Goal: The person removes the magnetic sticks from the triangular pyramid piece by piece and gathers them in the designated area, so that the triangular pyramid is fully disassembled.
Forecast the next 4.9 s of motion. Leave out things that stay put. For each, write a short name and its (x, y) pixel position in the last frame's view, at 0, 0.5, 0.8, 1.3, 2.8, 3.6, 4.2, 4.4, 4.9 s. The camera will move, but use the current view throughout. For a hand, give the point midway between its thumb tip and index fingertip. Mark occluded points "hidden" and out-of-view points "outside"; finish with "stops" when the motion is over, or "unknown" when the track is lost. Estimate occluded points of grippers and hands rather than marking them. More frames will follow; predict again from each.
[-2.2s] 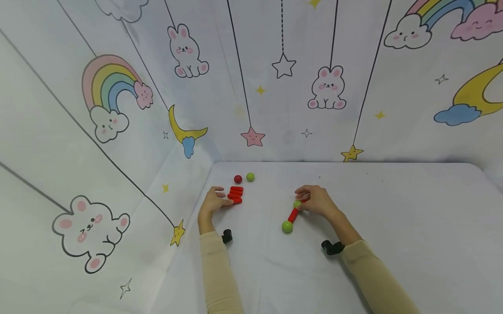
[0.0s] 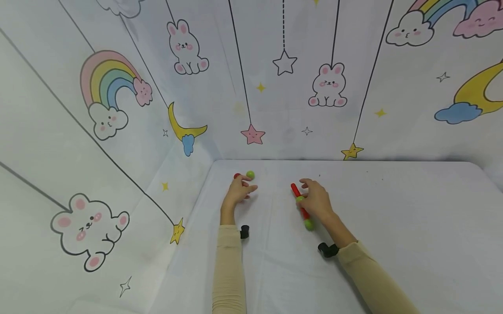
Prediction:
red magnetic stick: (296, 190) (288, 197) (286, 202) (285, 203) (256, 199) (234, 200) (231, 203) stops
left hand: (255, 184) (276, 189) (283, 193) (284, 195) (253, 191) (227, 194) (225, 196) (225, 194) (244, 182)
right hand: (302, 192) (297, 195) (295, 197) (293, 197) (298, 199) (298, 201) (299, 203) (302, 203) (305, 203)

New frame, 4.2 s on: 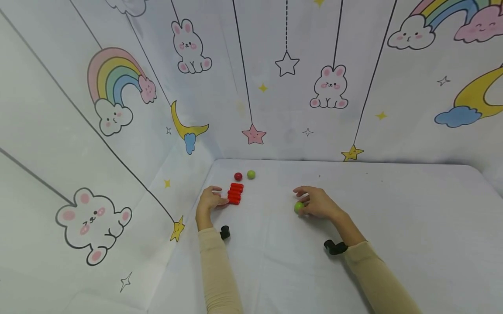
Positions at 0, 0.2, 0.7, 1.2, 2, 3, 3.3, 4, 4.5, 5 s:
green magnetic ball: (299, 208) (299, 208) (300, 208) (299, 207) (292, 206) (278, 198) (274, 191) (268, 174) stops
left hand: (225, 195) (225, 192) (244, 181) (277, 186) (296, 200) (280, 192) (275, 185) (269, 170) stops

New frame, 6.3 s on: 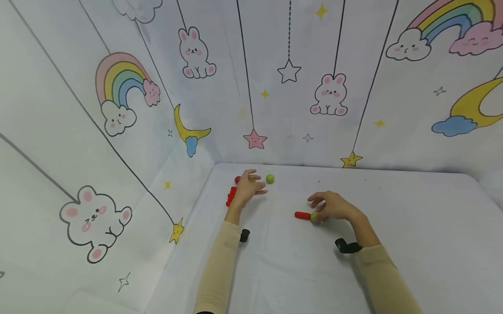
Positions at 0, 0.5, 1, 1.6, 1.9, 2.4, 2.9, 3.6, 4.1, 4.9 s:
red magnetic stick: (303, 215) (297, 215) (294, 216) (292, 217) (292, 218) (286, 215) (259, 206) (235, 205) (231, 209) (232, 211)
green magnetic ball: (315, 217) (308, 216) (305, 217) stops
left hand: (262, 177) (280, 192) (288, 203) (289, 205) (289, 205) (285, 204) (257, 197) (230, 195) (227, 200) (226, 199)
right hand: (312, 211) (308, 210) (304, 211) stops

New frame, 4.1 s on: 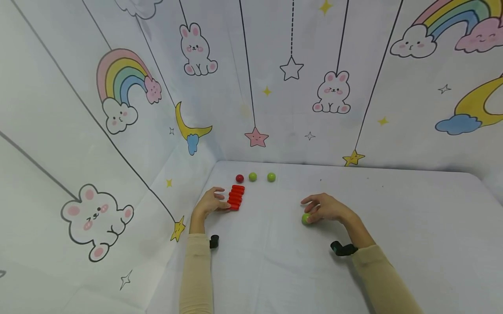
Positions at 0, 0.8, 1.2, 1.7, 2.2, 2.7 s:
green magnetic ball: (306, 219) (306, 219) (305, 217) (300, 200) (293, 183) (285, 179)
left hand: (228, 198) (227, 197) (237, 192) (244, 191) stops
right hand: (306, 213) (306, 213) (305, 211) (301, 198) (294, 181) (286, 176)

